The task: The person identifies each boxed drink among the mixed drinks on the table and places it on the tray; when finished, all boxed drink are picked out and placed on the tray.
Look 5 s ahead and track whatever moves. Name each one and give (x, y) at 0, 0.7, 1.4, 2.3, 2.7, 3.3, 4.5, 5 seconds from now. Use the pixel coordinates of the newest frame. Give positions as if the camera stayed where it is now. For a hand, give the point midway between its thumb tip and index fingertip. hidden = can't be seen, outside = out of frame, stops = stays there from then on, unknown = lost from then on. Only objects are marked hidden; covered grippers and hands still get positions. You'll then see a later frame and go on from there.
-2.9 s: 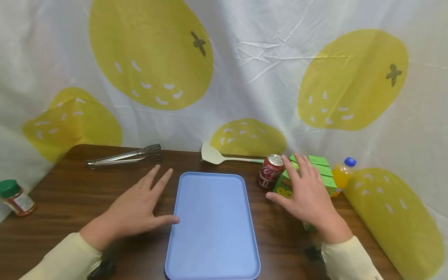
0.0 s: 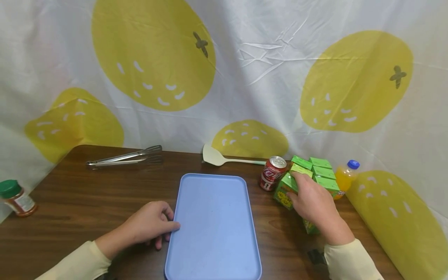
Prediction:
green drink carton with yellow flowers: (286, 191) (286, 191) (280, 187) (228, 178) (215, 177) (212, 181) (208, 184) (202, 181)
right hand: (288, 180) (287, 181) (281, 176) (232, 169) (218, 167) (215, 171) (211, 173) (204, 170)

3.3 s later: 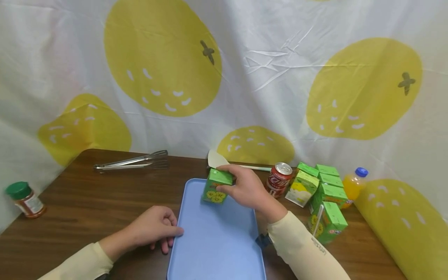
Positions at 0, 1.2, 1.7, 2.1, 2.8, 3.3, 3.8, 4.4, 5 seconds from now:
green drink carton with yellow flowers: (217, 187) (213, 189) (206, 187) (205, 185) stops
right hand: (220, 177) (216, 178) (209, 176) (209, 174) (208, 173) (208, 172) (210, 171) (224, 170) (245, 170)

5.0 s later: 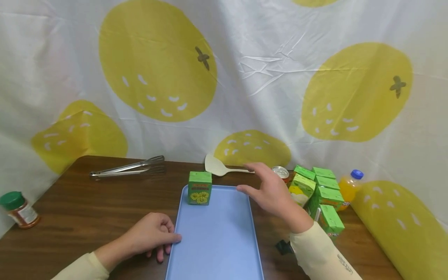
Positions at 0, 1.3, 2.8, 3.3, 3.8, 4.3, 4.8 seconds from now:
lime and white drink carton: (302, 190) (302, 190) (295, 194) (295, 194) (293, 198) (291, 198) (277, 194)
right hand: (242, 174) (288, 174) (297, 189) (298, 189) (294, 189) (291, 188) (278, 185)

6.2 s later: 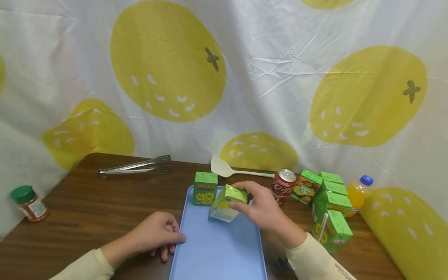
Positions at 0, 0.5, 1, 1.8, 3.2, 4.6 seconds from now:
lime and white drink carton: (227, 203) (217, 205) (215, 207) (207, 205) stops
right hand: (233, 193) (223, 194) (219, 195) (210, 193) (210, 194) (250, 177)

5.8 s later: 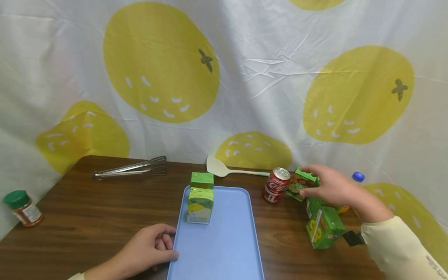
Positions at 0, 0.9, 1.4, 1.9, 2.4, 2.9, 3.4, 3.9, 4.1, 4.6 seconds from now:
green and brown drink carton: (301, 184) (301, 184) (298, 184) (298, 184) (298, 185) (297, 186) (301, 179) (308, 175) (309, 174) (281, 187)
right hand: (297, 177) (298, 171) (297, 174) (299, 174) (297, 177) (295, 178) (299, 171) (306, 166) (306, 167) (282, 180)

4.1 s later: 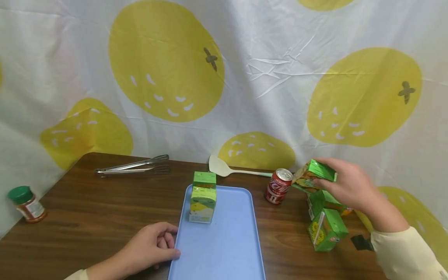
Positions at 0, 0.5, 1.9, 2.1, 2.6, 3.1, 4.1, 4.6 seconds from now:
green and brown drink carton: (313, 176) (284, 189) (209, 225) (205, 228) stops
right hand: (310, 169) (285, 181) (213, 215) (209, 217) (205, 217) (206, 215) (227, 211) (260, 208)

